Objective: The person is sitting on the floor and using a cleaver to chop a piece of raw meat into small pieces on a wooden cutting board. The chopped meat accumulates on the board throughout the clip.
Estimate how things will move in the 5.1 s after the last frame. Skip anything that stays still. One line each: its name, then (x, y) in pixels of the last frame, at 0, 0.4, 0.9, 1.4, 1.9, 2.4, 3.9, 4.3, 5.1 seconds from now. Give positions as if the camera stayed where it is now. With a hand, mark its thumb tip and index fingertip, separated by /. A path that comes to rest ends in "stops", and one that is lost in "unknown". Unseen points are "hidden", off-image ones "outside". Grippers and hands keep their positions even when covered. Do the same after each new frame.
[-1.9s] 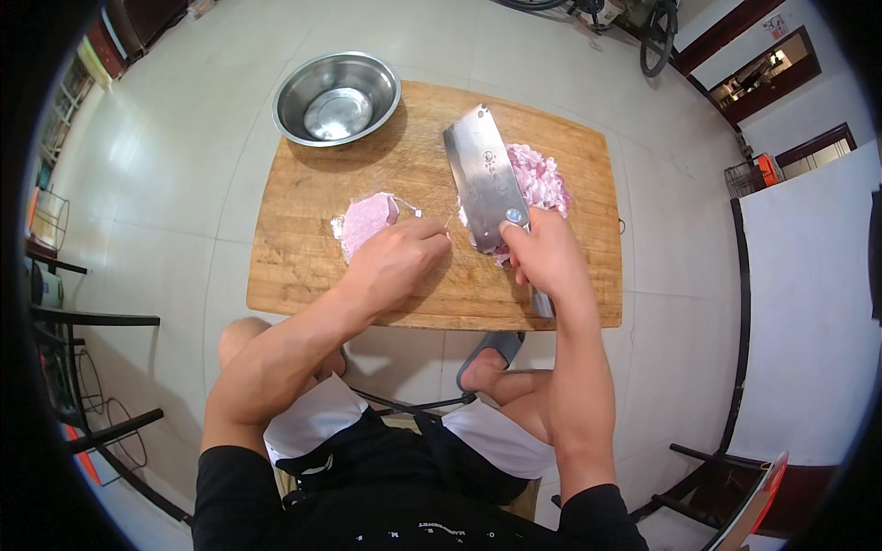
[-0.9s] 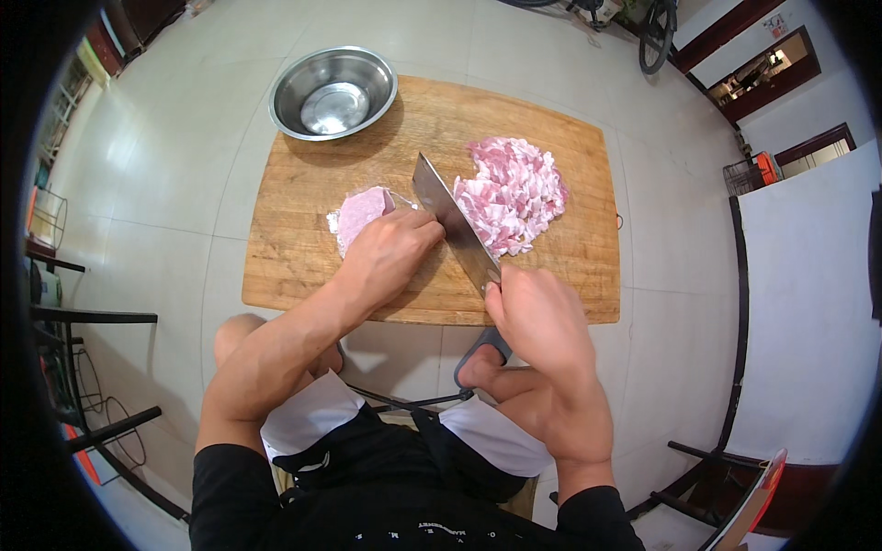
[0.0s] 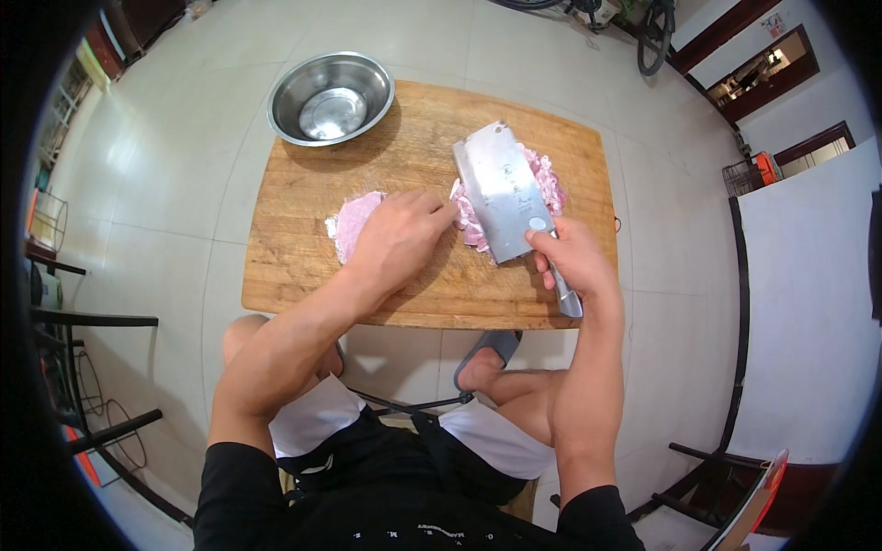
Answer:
steel cleaver: (504, 196) (474, 210) (488, 207) (503, 193) (486, 180) (516, 174) (464, 250) (451, 229) (467, 253)
chunk of raw pork: (354, 222) (373, 218) (395, 225) (418, 231) (419, 233) (417, 227) (428, 236) (433, 241) (427, 244)
left hand: (437, 230)/(448, 214) (407, 217)/(379, 185) (391, 250)/(398, 201) (403, 248)/(423, 206) (381, 237)/(418, 211) (403, 245)/(410, 202) (419, 255)/(426, 240) stops
right hand: (527, 234)/(531, 250) (503, 261)/(510, 279) (505, 253)/(510, 268) (504, 251)/(498, 261) (501, 249)/(496, 250) (506, 247)/(513, 243) (505, 321)/(523, 328) (490, 303)/(504, 307) (514, 315)/(523, 324)

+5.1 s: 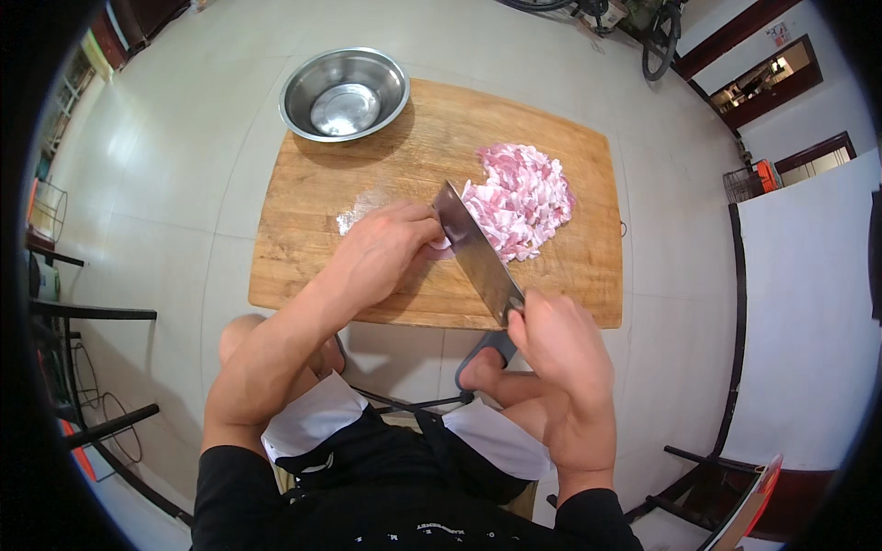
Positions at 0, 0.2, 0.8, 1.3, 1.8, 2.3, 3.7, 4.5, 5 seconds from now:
steel cleaver: (477, 253) (474, 250) (467, 203) (518, 181) (503, 188) (467, 227) (505, 194) (465, 238) (452, 195)
chunk of raw pork: (438, 244) (434, 246) (410, 246) (364, 220) stops
slice of raw pork: hidden hidden hidden (471, 214) (449, 235) (448, 232) (456, 229) hidden hidden
left hand: (427, 254)/(433, 241) (422, 261)/(433, 244) (393, 248)/(405, 235) (441, 233)/(459, 215) (441, 244)/(437, 230) (426, 254)/(440, 239) (437, 258)/(448, 248) (429, 262)/(441, 248) (433, 271)/(446, 258)
right hand: (522, 316)/(530, 325) (516, 313)/(525, 320) (490, 254)/(494, 268) (526, 237)/(525, 252) (517, 252)/(525, 262) (503, 287)/(516, 295) (524, 239)/(526, 255) (511, 304)/(520, 308) (486, 249)/(492, 257)

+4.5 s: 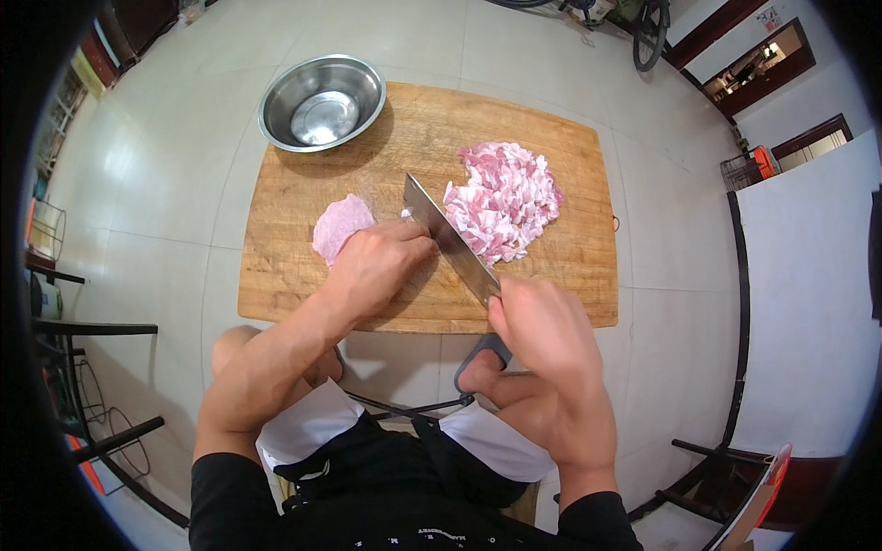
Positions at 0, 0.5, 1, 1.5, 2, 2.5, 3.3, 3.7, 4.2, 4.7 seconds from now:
steel cleaver: (451, 241) (439, 198) (516, 196) (467, 254) (430, 209) (493, 201) (461, 251) (429, 210) (492, 196) (462, 255)
left hand: (418, 267)/(430, 252) (422, 276)/(435, 262) (422, 270)/(433, 253) (420, 264)/(432, 247) (422, 270)/(435, 257) (431, 279)/(442, 264) (423, 274)/(434, 258) stops
right hand: (500, 307)/(510, 311) (475, 252)/(482, 260) (542, 256)/(550, 266) (509, 315)/(524, 324) (479, 276)/(487, 280) (520, 241)/(521, 256) (508, 319)/(519, 328) (476, 272)/(486, 279) (517, 237)/(520, 253) (508, 310)/(526, 316)

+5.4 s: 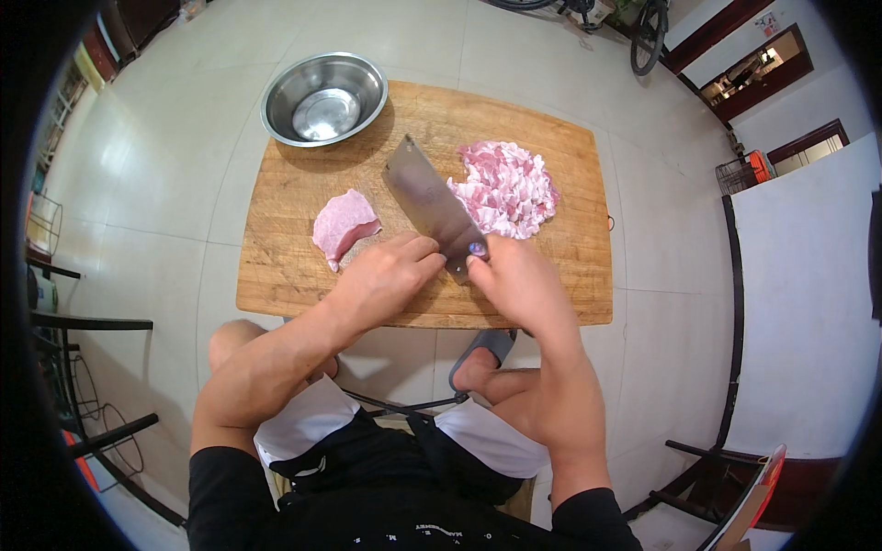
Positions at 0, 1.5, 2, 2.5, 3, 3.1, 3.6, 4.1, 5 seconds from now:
steel cleaver: (436, 209) (432, 208) (487, 210) (471, 236) (442, 224) (429, 203) (491, 214) (463, 244) (471, 200)
left hand: (423, 275)/(433, 264) (425, 266)/(431, 256) (423, 269)/(433, 254) (420, 261)/(430, 245) (418, 264)/(426, 251) stops
right hand: (475, 256)/(490, 260) (476, 263)/(488, 270) (516, 245)/(523, 259) (510, 291)/(527, 296) (484, 281)/(495, 290) (470, 265)/(483, 270) (520, 249)/(524, 261) (505, 298)/(522, 307) (495, 239)/(499, 254)

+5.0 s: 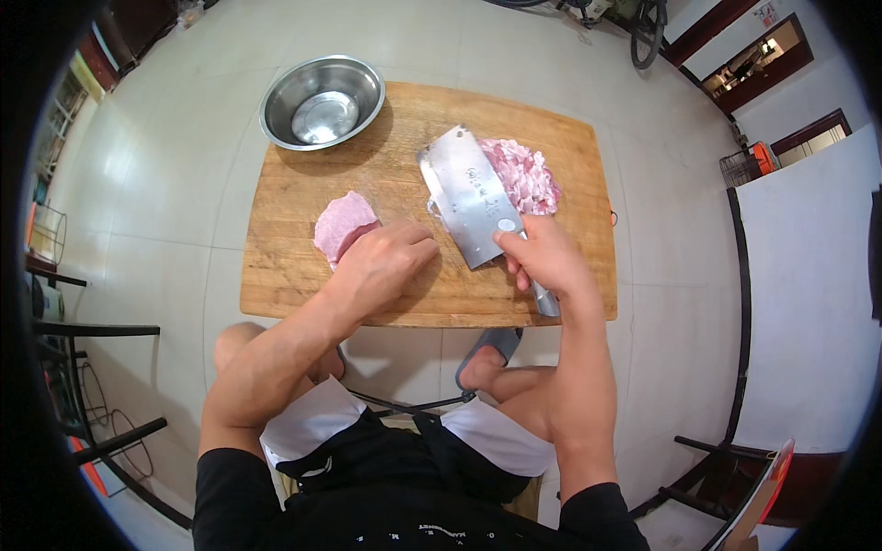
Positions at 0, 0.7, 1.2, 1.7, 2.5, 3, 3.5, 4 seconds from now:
steel cleaver: (471, 198) (463, 250) (462, 251) (437, 204) (465, 207) (509, 194) (485, 183) (464, 194)
chunk of raw pork: (345, 226) (345, 226) (345, 226) (345, 226) (394, 219) (378, 217) (415, 235) (421, 234)
left hand: (419, 265)/(428, 253) (415, 262)/(422, 251) (413, 263)/(423, 249) (421, 268)/(430, 257) (398, 218)/(405, 196) (379, 231)/(375, 193) (408, 241)/(407, 213) (412, 254)/(418, 237)
right hand: (496, 237)/(500, 251) (504, 305)/(522, 313) (503, 310)/(520, 319) (470, 257)/(485, 266) (492, 261)/(500, 276) (498, 254)/(493, 259) (501, 267)/(495, 259) (492, 269)/(502, 277)

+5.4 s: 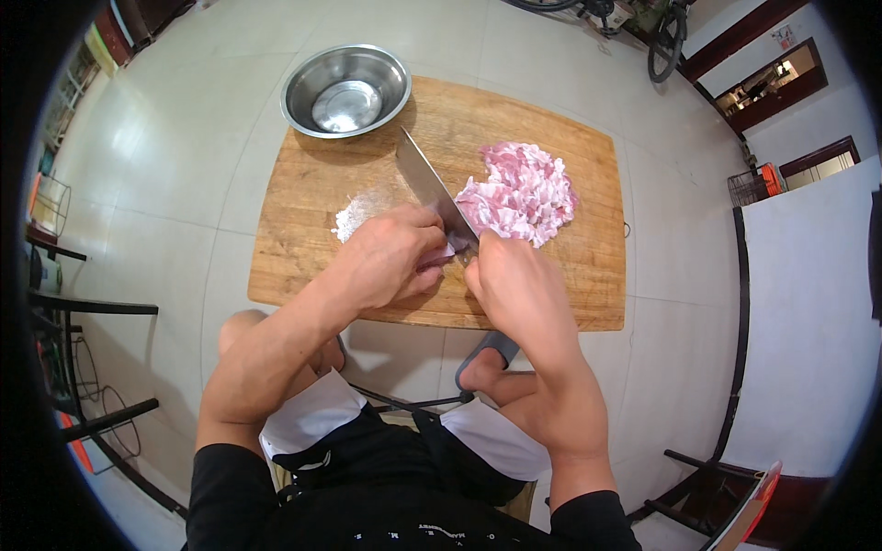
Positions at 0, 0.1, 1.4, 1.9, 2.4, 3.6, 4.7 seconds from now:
steel cleaver: (436, 193) (433, 191) (505, 190) (483, 205) (469, 248) (504, 198) (446, 193)
chunk of raw pork: (438, 251) (436, 252) (361, 212) stops
slice of raw pork: hidden hidden (452, 228) (444, 241) hidden (448, 247) (449, 246)
left hand: (430, 270)/(432, 252) (430, 270)/(431, 254) (427, 227)/(443, 204) (432, 246)/(422, 235) (428, 265)/(444, 245) (425, 265)/(446, 250) (426, 267)/(445, 253)
right hand: (474, 266)/(488, 267) (473, 262)/(487, 262) (527, 262)/(536, 277) (513, 270)/(528, 280) (514, 314)/(527, 321) (532, 248)/(537, 257) (482, 249)/(489, 254)

